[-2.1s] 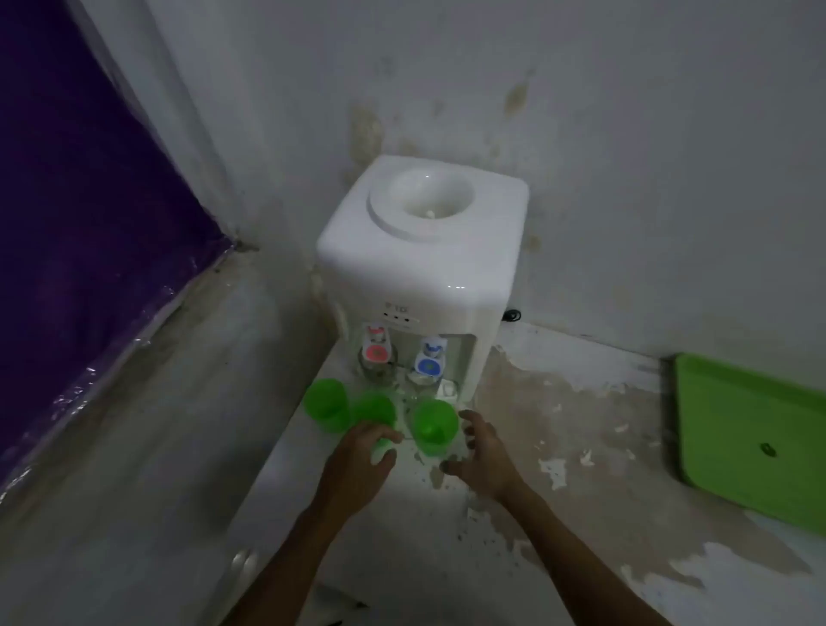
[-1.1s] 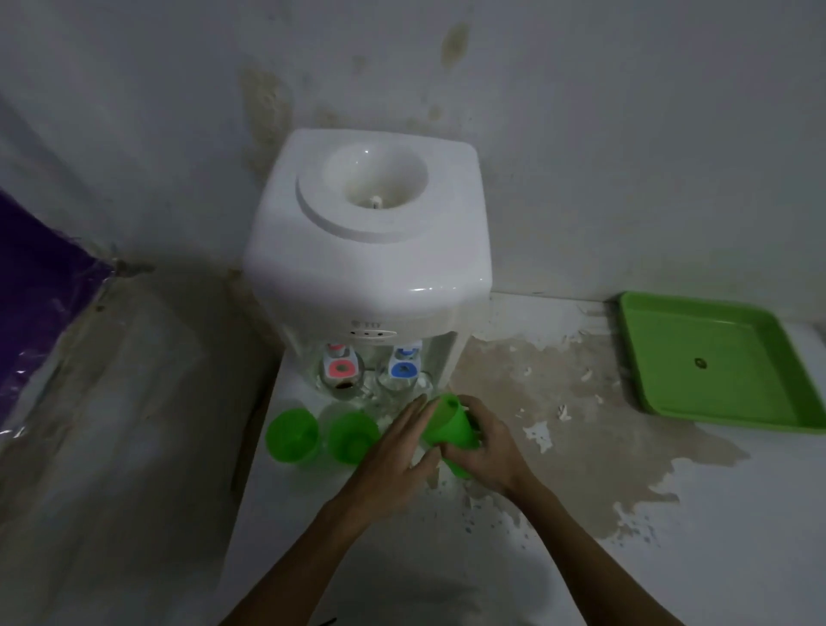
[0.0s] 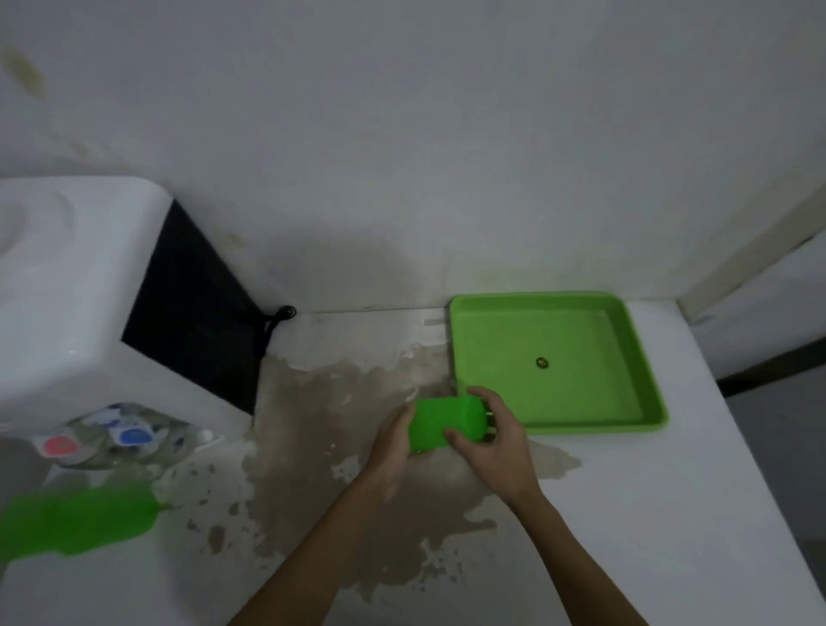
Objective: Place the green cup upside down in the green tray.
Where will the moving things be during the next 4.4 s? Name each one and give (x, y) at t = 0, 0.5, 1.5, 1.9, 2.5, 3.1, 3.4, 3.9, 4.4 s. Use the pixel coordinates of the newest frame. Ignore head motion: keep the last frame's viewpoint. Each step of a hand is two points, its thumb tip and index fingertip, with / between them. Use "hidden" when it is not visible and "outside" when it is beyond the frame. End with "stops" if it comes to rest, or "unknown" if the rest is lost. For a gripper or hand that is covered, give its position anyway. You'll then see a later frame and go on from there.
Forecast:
green plastic cup: (448, 421) (506, 333) (490, 318) stops
green plastic cup: (114, 514) (114, 514) (114, 514) (114, 514) (114, 514) (128, 514) (193, 505) (350, 462) (506, 398)
left hand: (414, 409)/(423, 409) (493, 350)/(484, 340) (457, 362)/(459, 352) (312, 446)/(317, 440) (94, 548)/(87, 505) (87, 543)/(80, 485) (138, 522)/(132, 481) (311, 463)/(319, 454) (478, 397)/(480, 395)
right hand: (446, 433)/(466, 393) (504, 349)/(524, 312) (492, 345)/(494, 330) (372, 407)/(360, 406) (177, 498)/(160, 503) (159, 515)/(151, 509) (169, 522)/(178, 498) (335, 483)/(364, 443) (509, 403)/(538, 375)

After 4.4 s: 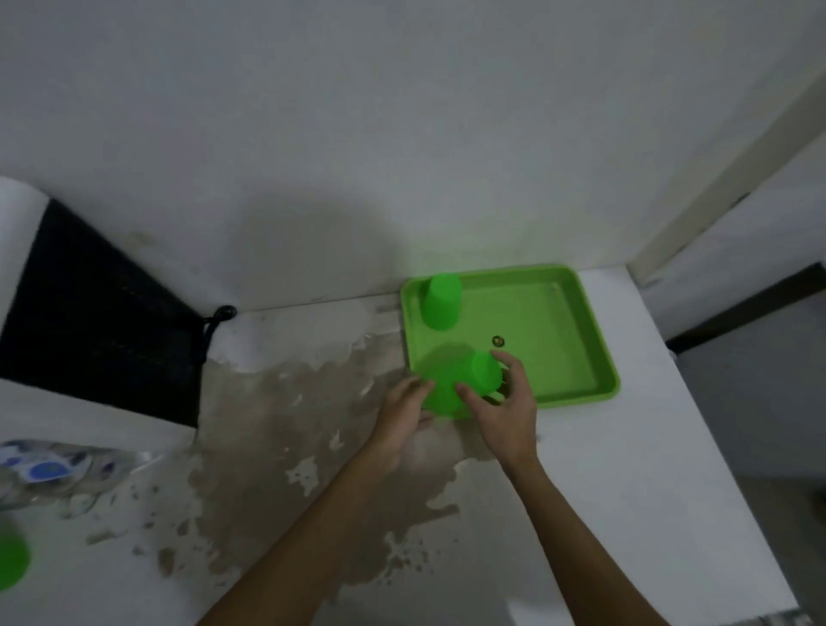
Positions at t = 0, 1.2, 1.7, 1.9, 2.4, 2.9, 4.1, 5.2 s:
green plastic cup: (462, 381) (455, 349) stops
green plastic cup: (10, 560) (10, 560) (10, 560) (10, 560) (7, 541) (35, 548) (412, 458) (492, 378)
left hand: (430, 384)/(433, 381) (409, 378)/(412, 374) (214, 483)/(219, 480) (92, 545)/(92, 539) outside outside (376, 462)/(383, 456) (463, 383)/(448, 363)
right hand: (460, 389)/(488, 357) (443, 363)/(457, 337) (267, 468)/(265, 468) (174, 508)/(164, 516) (38, 556)/(29, 561) (35, 573)/(31, 558) (404, 482)/(431, 440) (480, 386)/(498, 356)

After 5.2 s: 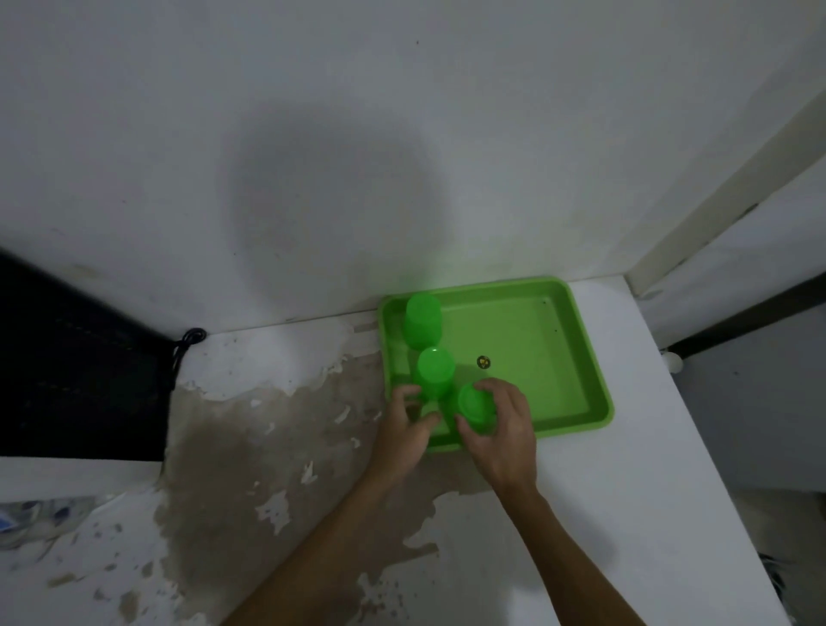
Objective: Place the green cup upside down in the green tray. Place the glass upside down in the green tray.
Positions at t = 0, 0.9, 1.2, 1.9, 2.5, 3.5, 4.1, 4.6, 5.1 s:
green plastic cup: (475, 405) (467, 406) (448, 409) (442, 407) stops
clear glass with blue print: (5, 535) (5, 535) (5, 535) (5, 535) (5, 535) (5, 535) outside outside (110, 602)
left hand: (439, 416)/(425, 393) (439, 383)/(432, 333) (434, 383)/(432, 331) (407, 412)/(408, 378) (330, 472)/(334, 463) outside outside outside/(7, 555) (101, 568)/(133, 553)
right hand: (457, 420)/(477, 388) (456, 425)/(473, 391) (439, 430)/(451, 394) (431, 431)/(447, 394) (384, 451)/(386, 445) (20, 564)/(41, 504) outside/(19, 496) outside/(33, 563) outside/(120, 564)

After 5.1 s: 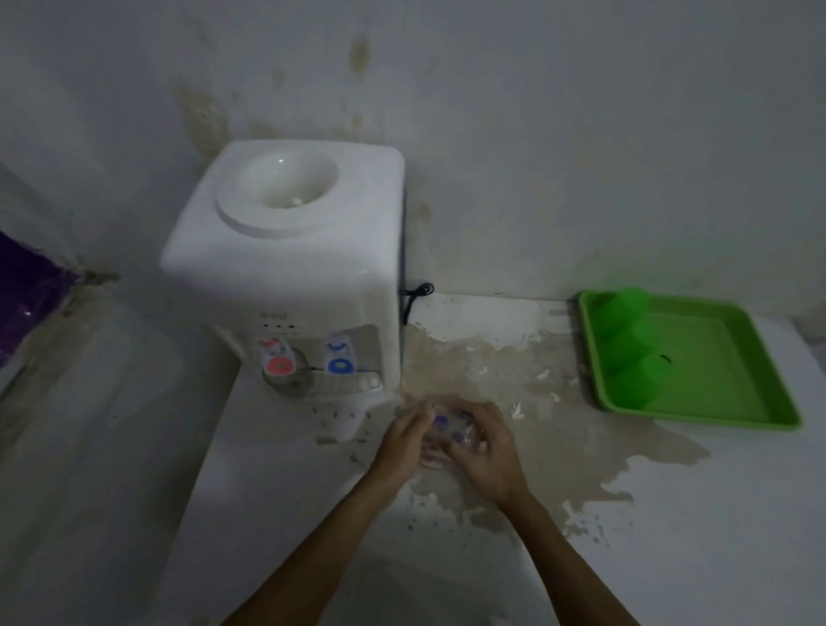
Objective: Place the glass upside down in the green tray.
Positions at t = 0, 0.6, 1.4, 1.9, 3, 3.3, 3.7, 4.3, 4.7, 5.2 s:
clear glass with blue print: (448, 430) (683, 440) (709, 380) (691, 385) stops
clear glass with dark print: (288, 374) (288, 374) (288, 374) (288, 374) (288, 374) (288, 374) (288, 374) (287, 379) (284, 393) (338, 428)
left hand: (429, 410)/(442, 410) (645, 417)/(661, 430) (661, 375)/(676, 368) (643, 376)/(657, 369) (539, 430)/(547, 424) (407, 454)/(412, 446) (277, 454)/(277, 444) (308, 382)/(276, 346) (305, 401)/(279, 370) (336, 432)/(324, 403)
right hand: (438, 439)/(448, 409) (694, 459)/(700, 410) (703, 396)/(713, 359) (695, 401)/(686, 363) (606, 411)/(593, 407) (474, 425)/(462, 425) (341, 416)/(335, 409) (327, 406)/(325, 391) (323, 424)/(321, 403) (336, 454)/(343, 414)

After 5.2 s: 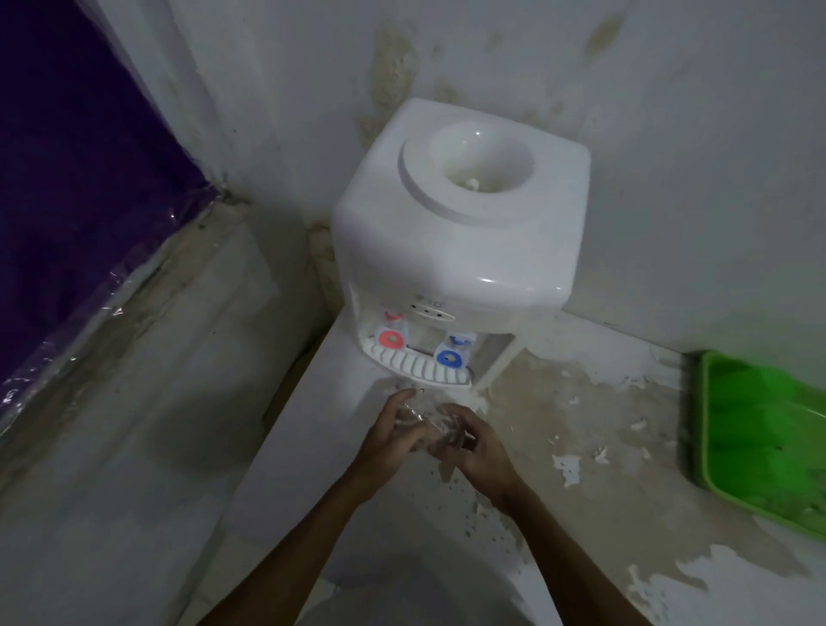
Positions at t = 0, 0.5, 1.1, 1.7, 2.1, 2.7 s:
clear glass with dark print: (430, 419) (577, 475) outside outside outside (811, 439)
left hand: (431, 425)/(421, 389) (572, 490)/(573, 453) outside outside outside (824, 421)/outside
right hand: (427, 447)/(438, 407) (575, 510)/(592, 461) outside outside outside (804, 447)/outside

